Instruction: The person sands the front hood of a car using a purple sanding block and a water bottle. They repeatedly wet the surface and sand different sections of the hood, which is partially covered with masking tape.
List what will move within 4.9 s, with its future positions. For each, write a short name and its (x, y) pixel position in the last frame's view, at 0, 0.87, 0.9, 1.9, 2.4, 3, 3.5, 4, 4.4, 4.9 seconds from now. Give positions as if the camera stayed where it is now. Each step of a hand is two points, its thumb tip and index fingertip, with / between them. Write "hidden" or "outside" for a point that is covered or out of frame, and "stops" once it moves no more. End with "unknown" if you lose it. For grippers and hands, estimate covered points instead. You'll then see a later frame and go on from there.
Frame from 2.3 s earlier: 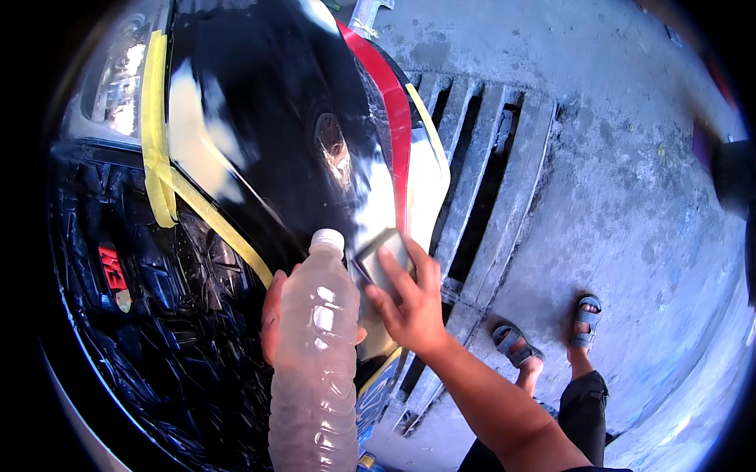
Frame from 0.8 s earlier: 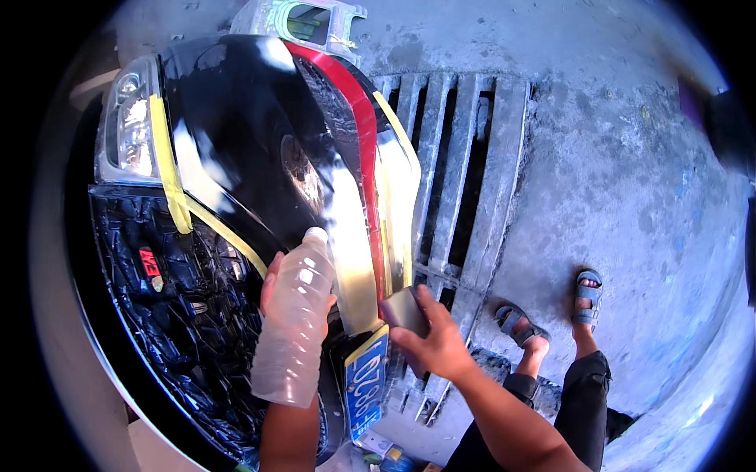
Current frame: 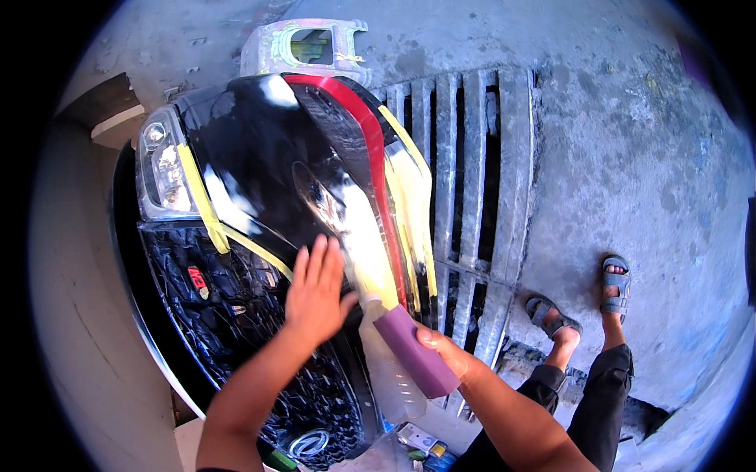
clear plastic water bottle: (390, 363) (398, 378) (399, 379) (455, 411) (430, 342) (315, 268) (151, 125) (111, 269) (69, 226) hidden
sanding block wrapped in purple sandpaper: (417, 352) (422, 372) (422, 374) (478, 399) (453, 355) (259, 117) (184, 127) (153, 239) (111, 216) (52, 237)
left hand: (352, 295)/(338, 251) (370, 203)/(347, 161) (369, 198)/(345, 158) (397, 307)/(420, 305) (353, 259)/(367, 254) (267, 170)/(287, 183) (164, 175)/(218, 184) (137, 281)/(201, 303) (88, 260)/(156, 311) unknown
right hand: (415, 330)/(386, 325) (421, 354)/(393, 345) (421, 356)/(394, 346) (442, 395)/(447, 369) (435, 384)/(434, 322) (215, 89)/(273, 134) (183, 123)/(219, 168) (159, 239)/(212, 257) (119, 228)/(168, 242) (50, 247)/(87, 283)

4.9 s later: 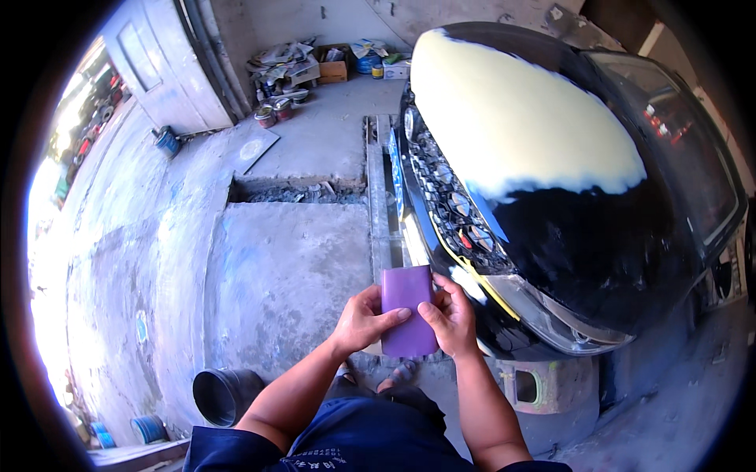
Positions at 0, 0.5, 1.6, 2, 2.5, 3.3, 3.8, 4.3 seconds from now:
sanding block wrapped in purple sandpaper: (408, 310) (363, 301) (354, 312) (360, 313) (330, 298) (325, 314) stops
left hand: (405, 311)/(398, 296) (348, 299)/(345, 288) (329, 299)/(342, 304) (333, 298)/(332, 298) (331, 309)/(340, 298) (297, 299)/(327, 300) unknown
right hand: (421, 305)/(431, 276) (378, 290)/(391, 261) (372, 301)/(375, 277) (367, 308)/(373, 286) (330, 337)/(325, 308) (321, 345)/(327, 304) (318, 341)/(320, 303) (318, 343)/(316, 304)

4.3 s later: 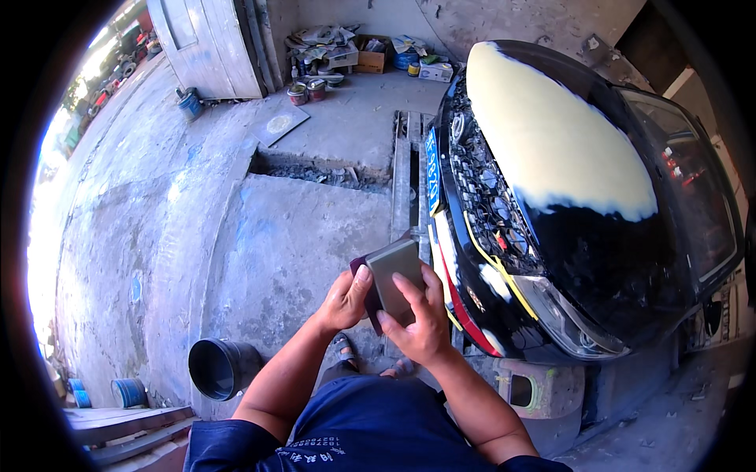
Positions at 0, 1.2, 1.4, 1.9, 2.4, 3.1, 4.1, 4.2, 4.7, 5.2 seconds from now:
clear plastic water bottle: hidden hidden hidden (391, 296) (381, 284) (382, 299) (459, 303) (471, 300) (506, 234) (486, 215)
sanding block wrapped in purple sandpaper: (392, 282) (391, 269) (391, 261) (394, 229) (365, 230) (283, 230) (421, 303) (432, 305) (438, 282) (457, 264)
left hand: (364, 267)/(390, 270) (387, 266)/(383, 264) (391, 261)/(382, 263) (415, 232)/(388, 233) (342, 207)/(369, 218) (245, 212)/(296, 209) (421, 280)/(432, 291) (432, 280)/(440, 291) (445, 268)/(440, 275) (462, 264)/(452, 260)
right hand: (382, 314)/(398, 274) (406, 277)/(416, 249) (408, 269)/(418, 243) (413, 245)/(419, 231) (423, 264)/(431, 234) (375, 313)/(384, 279) (462, 321)/(460, 286) (457, 320)/(461, 283) (501, 239)/(492, 220) (486, 234)/(477, 204)

